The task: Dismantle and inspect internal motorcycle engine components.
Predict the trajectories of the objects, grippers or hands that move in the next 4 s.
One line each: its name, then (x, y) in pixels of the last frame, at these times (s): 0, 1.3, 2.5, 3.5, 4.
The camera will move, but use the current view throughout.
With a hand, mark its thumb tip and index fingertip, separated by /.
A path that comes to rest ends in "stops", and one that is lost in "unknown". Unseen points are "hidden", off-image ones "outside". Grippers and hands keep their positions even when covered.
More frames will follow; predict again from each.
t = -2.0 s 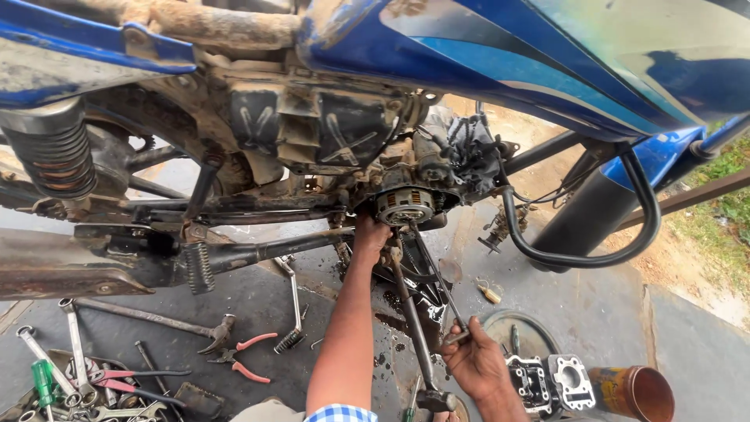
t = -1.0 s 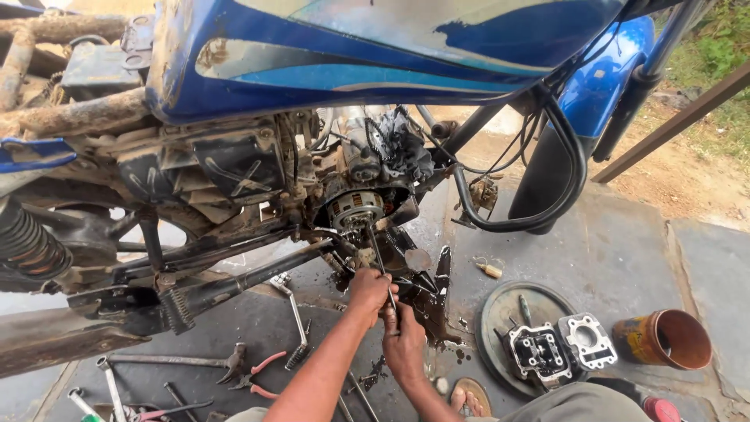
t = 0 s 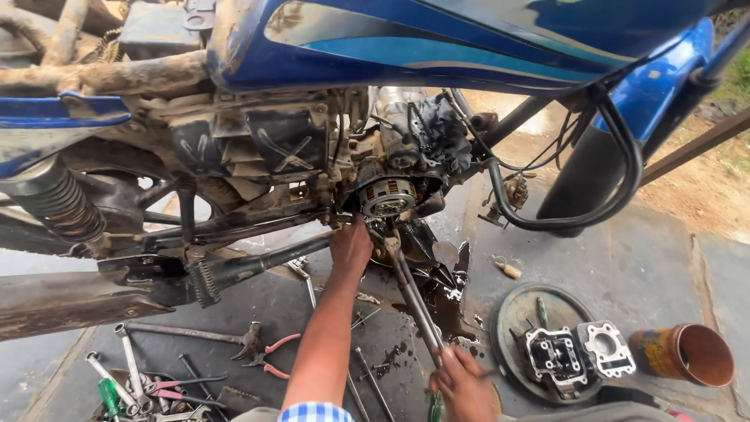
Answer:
T-handle socket wrench: (429, 320) (444, 343) (441, 332) stops
left hand: (366, 239)/(356, 219) (352, 228)/(347, 223) (356, 225)/(347, 209) stops
right hand: (447, 349)/(434, 352) (463, 378)/(454, 378) (461, 370)/(453, 371) stops

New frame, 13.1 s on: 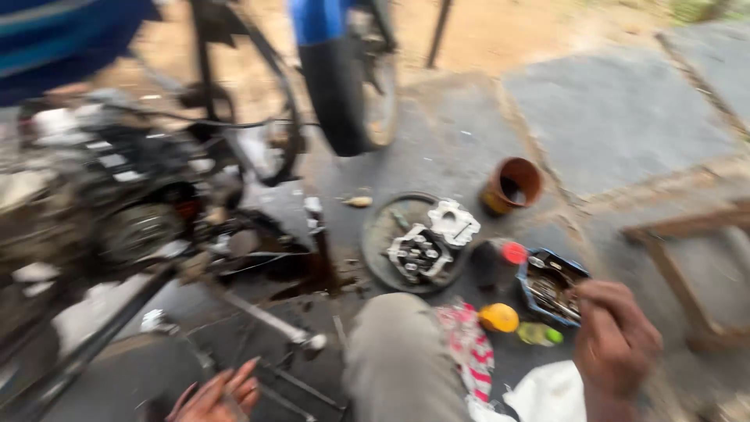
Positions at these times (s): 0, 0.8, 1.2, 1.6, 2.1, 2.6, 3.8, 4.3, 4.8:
T-handle socket wrench: hidden (134, 359) (148, 337) (135, 325) (133, 314) (127, 317) (116, 333) (117, 341) (134, 324)
right hand: (570, 298)/(569, 292) (160, 388)/(156, 377) (148, 375)/(153, 356) (152, 367)/(144, 344) (172, 364)/(156, 334) (148, 358)/(142, 334) (140, 379)/(139, 354) (137, 380)/(135, 355) (181, 333)/(170, 341)

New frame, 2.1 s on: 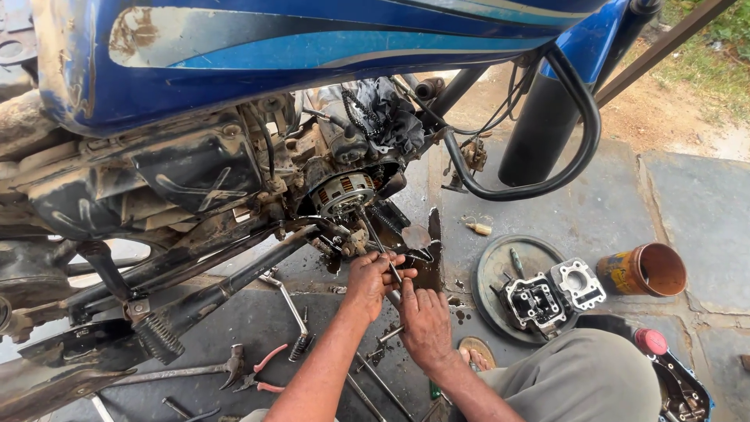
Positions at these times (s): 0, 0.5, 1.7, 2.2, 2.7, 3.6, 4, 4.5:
T-handle socket wrench: (387, 258) (386, 258) (376, 267) (375, 273) (377, 266) (372, 270) (366, 264) (362, 260)
left hand: (385, 255)/(394, 257) (384, 253)/(393, 256) (366, 249)/(373, 245) (362, 246)/(372, 244) (372, 252)/(380, 255) (367, 255)/(378, 259) (393, 296)/(426, 307) (363, 275)/(387, 284)
right hand: (405, 307)/(409, 280) (397, 295)/(401, 276) (389, 308)/(394, 289) (385, 308)/(391, 289) (399, 286)/(391, 289) (384, 307)/(394, 294) (375, 295)/(386, 295) (377, 288)/(375, 293)

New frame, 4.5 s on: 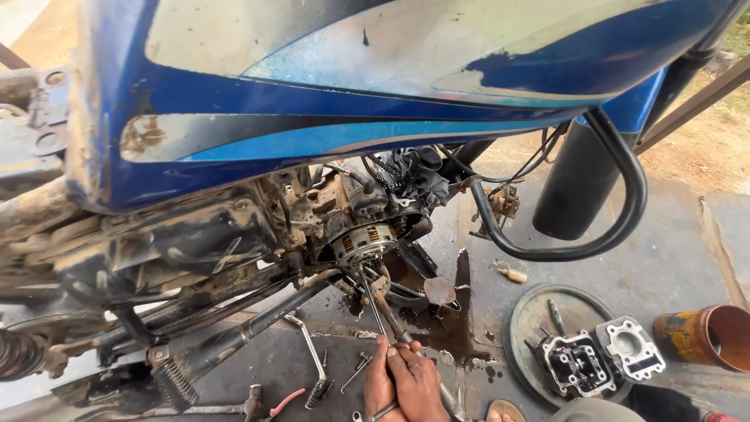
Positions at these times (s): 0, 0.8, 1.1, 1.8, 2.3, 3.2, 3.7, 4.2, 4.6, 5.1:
T-handle socket wrench: (377, 319) (388, 322) (388, 321) (391, 322) (393, 321) (393, 326) (389, 317) (393, 323) (399, 326) (402, 322)
left hand: (378, 336)/(403, 346) (383, 335)/(408, 342) (385, 335)/(407, 344) (389, 335)/(413, 346) (399, 332)/(413, 342) (394, 336)/(413, 343) (389, 331)/(410, 342) (394, 333)/(416, 349) (398, 335)/(417, 349) (401, 331)/(421, 344)
right hand: (392, 351)/(390, 355) (396, 354)/(401, 358) (397, 355)/(405, 360) (402, 356)/(411, 369) (408, 358)/(395, 363) (407, 356)/(406, 358) (405, 349)/(399, 355) (412, 353)/(398, 367) (412, 354)/(407, 355) (414, 351)/(413, 361)

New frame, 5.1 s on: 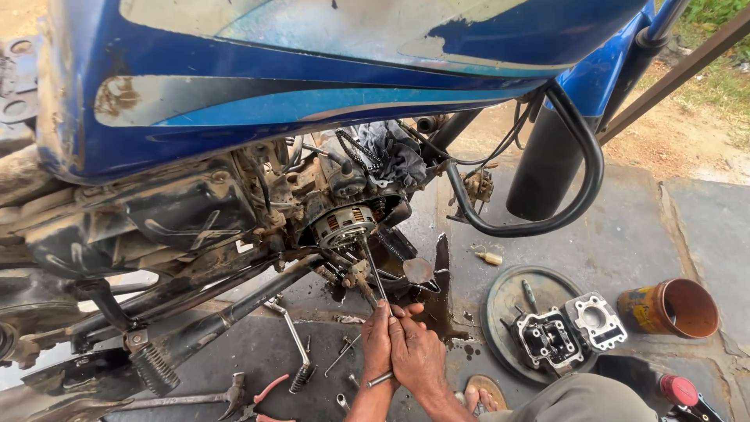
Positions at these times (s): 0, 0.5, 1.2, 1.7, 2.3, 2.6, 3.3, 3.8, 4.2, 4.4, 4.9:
T-handle socket wrench: (382, 293) (382, 290) (385, 290) (392, 291) (387, 290) (385, 294) (394, 294) (392, 289) (390, 290) (391, 291) (422, 341)
left hand: (381, 301)/(401, 313) (379, 301)/(401, 314) (395, 297)/(403, 311) (402, 296)/(405, 307) (394, 299)/(408, 305) (386, 296)/(398, 297) (393, 307)/(424, 314) (392, 303)/(412, 315) (389, 301)/(407, 313) (388, 297)/(409, 309) (338, 251)/(327, 262)
right hand: (393, 319)/(393, 330) (391, 319)/(401, 334) (398, 313)/(386, 318) (422, 382)/(432, 361) (398, 329)/(396, 343) (395, 338)/(403, 345) (402, 326)/(414, 320) (404, 322)/(411, 326) (403, 320)/(407, 326) (403, 320)/(407, 316) (441, 389)/(449, 399)

